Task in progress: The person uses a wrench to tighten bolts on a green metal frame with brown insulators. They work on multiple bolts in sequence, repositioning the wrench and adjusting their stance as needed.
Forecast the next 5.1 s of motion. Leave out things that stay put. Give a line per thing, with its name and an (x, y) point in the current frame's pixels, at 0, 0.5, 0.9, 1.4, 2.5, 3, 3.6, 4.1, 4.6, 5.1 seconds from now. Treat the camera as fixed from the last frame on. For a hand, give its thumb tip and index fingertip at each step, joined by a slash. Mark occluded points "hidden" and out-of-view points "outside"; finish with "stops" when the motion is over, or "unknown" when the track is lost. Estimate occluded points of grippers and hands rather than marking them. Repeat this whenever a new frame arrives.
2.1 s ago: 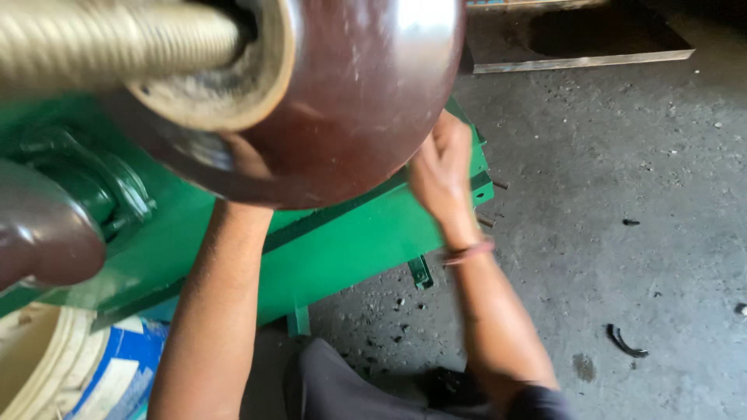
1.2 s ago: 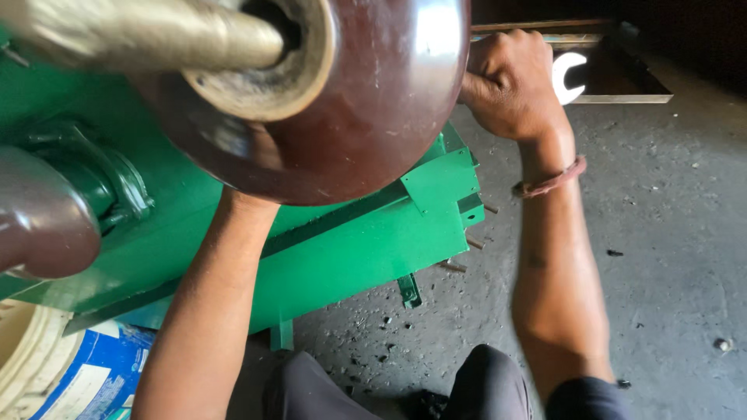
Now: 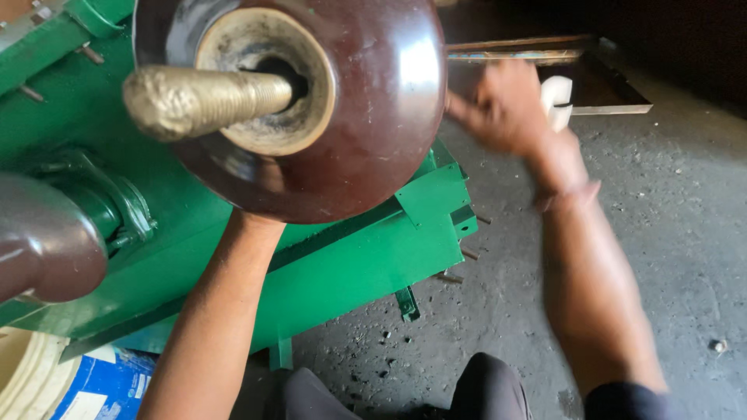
silver open-ended wrench: (502, 93) (434, 184) (508, 71) (437, 178) (496, 84) (488, 131) (460, 156) (491, 54) (484, 91) (481, 92)
left hand: (281, 103)/(300, 87) (276, 112)/(292, 94) (279, 120)/(295, 104) (295, 121)/(310, 106) (292, 125)/(303, 112) (307, 123)/(317, 110) (303, 128)/(313, 116) (307, 136)/(314, 125) (293, 156)/(298, 145) (299, 201)/(281, 188)
right hand: (436, 108)/(490, 125) (412, 129)/(426, 122) (453, 101)/(494, 111) (408, 142)/(417, 142) (428, 101)/(482, 110) (430, 117)/(464, 124) (423, 118)/(447, 143) (429, 75)/(485, 89) (413, 94)/(464, 114) (411, 89)/(446, 109)

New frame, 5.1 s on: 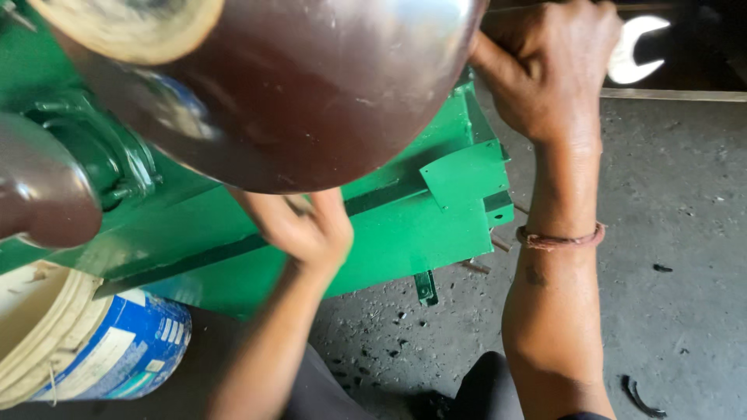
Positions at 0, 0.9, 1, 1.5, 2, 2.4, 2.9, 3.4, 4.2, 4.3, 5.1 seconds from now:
silver open-ended wrench: (549, 49) (545, 50) (544, 46) (524, 119) (566, 85) (569, 57) (501, 132) (572, 31) (503, 142) (470, 163) (487, 145)
left hand: (306, 169)/(285, 151) (326, 162)/(306, 148) (278, 138)/(244, 111) (215, 108)/(249, 66) (204, 96)/(265, 53) (201, 101)/(256, 52) (236, 98)/(287, 60) (240, 107)/(288, 68) (190, 110)/(236, 61) (200, 109)/(243, 65) (256, 95)/(291, 60)
right hand: (457, 40)/(499, 71) (464, 63)/(530, 85) (466, 63)/(533, 79) (449, 74)/(495, 120) (462, 67)/(530, 63) (449, 63)/(504, 74) (460, 134)/(515, 161) (484, 73)/(494, 67) (451, 68)/(477, 102) (455, 100)/(448, 135) (463, 76)/(465, 86)

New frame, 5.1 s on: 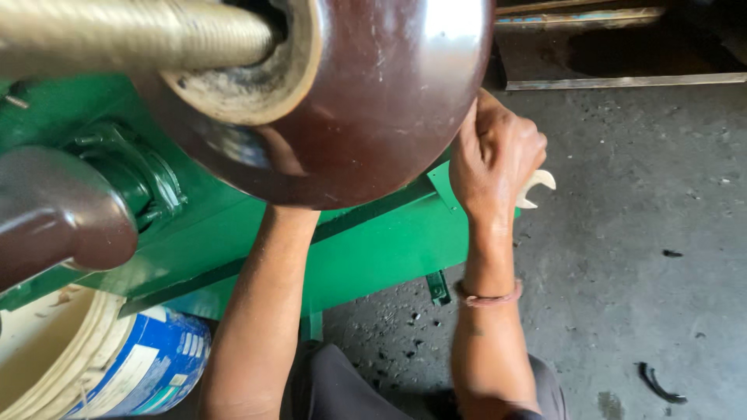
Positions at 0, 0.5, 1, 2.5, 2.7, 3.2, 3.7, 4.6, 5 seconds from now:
silver open-ended wrench: (490, 146) (567, 19) hidden (405, 202) (409, 199) (407, 216) (498, 138) (504, 147) (542, 53)
left hand: (267, 113)/(297, 78) (260, 142)/(290, 108) (229, 153)/(254, 109) unknown
right hand: (464, 84)/(465, 92) (463, 56)/(526, 60) (444, 58)/(477, 71) (372, 155)/(380, 151) (375, 189)/(380, 191) (397, 190)/(387, 227) (499, 142)/(514, 184) (456, 81)/(485, 129) (483, 74)/(543, 91)

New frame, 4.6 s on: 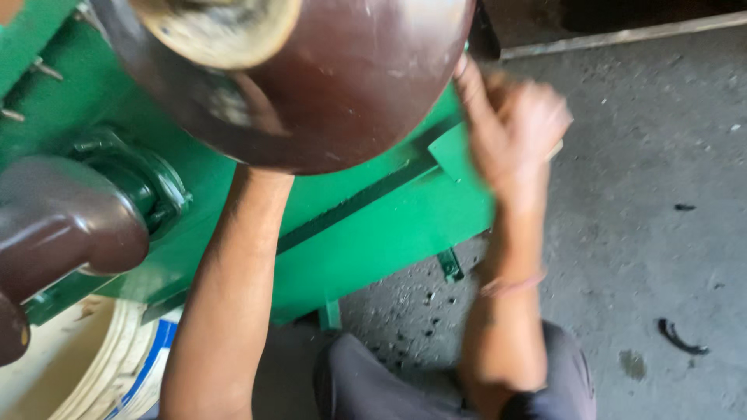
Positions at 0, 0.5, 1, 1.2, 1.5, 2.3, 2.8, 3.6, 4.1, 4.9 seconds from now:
silver open-ended wrench: (504, 107) (535, 6) outside (526, 22) (523, 21) (513, 16) (504, 100) (516, 164) (603, 163) outside
left hand: (288, 53)/(295, 28) (302, 65)/(307, 43) (286, 81)/(288, 58) (260, 104)/(259, 77) (250, 108)/(220, 85) (233, 74)/(206, 43) (255, 170)/(261, 159) (380, 114)/(369, 112) (394, 92)/(382, 100) outside/(287, 39)
right hand: (449, 42)/(483, 92) (475, 35)/(540, 47) (451, 24)/(495, 14) (462, 22)/(471, 31) unknown

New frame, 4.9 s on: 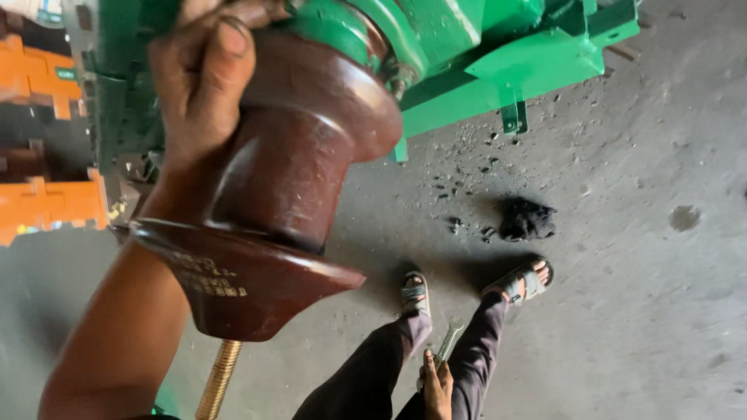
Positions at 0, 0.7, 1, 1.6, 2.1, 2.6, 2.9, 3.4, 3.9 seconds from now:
silver open-ended wrench: (440, 356) (614, 164) (596, 60) outside (567, 45) (475, 101) (627, 200) (620, 61) (568, 1)
left hand: (236, 36)/(274, 16) (341, 29)/outside (358, 39)/(383, 0) (375, 62)/(387, 22) (362, 39)/outside (336, 30)/outside (347, 34)/outside (313, 66)/(325, 21) (303, 89)/(308, 64)
right hand: (426, 335)/(423, 349) (614, 163)/(629, 202) (579, 70)/(689, 90) outside (530, 23)/(619, 55) (471, 87)/(497, 130) (610, 211)/(632, 245) (614, 72)/(610, 87) (552, 28)/(571, 14)

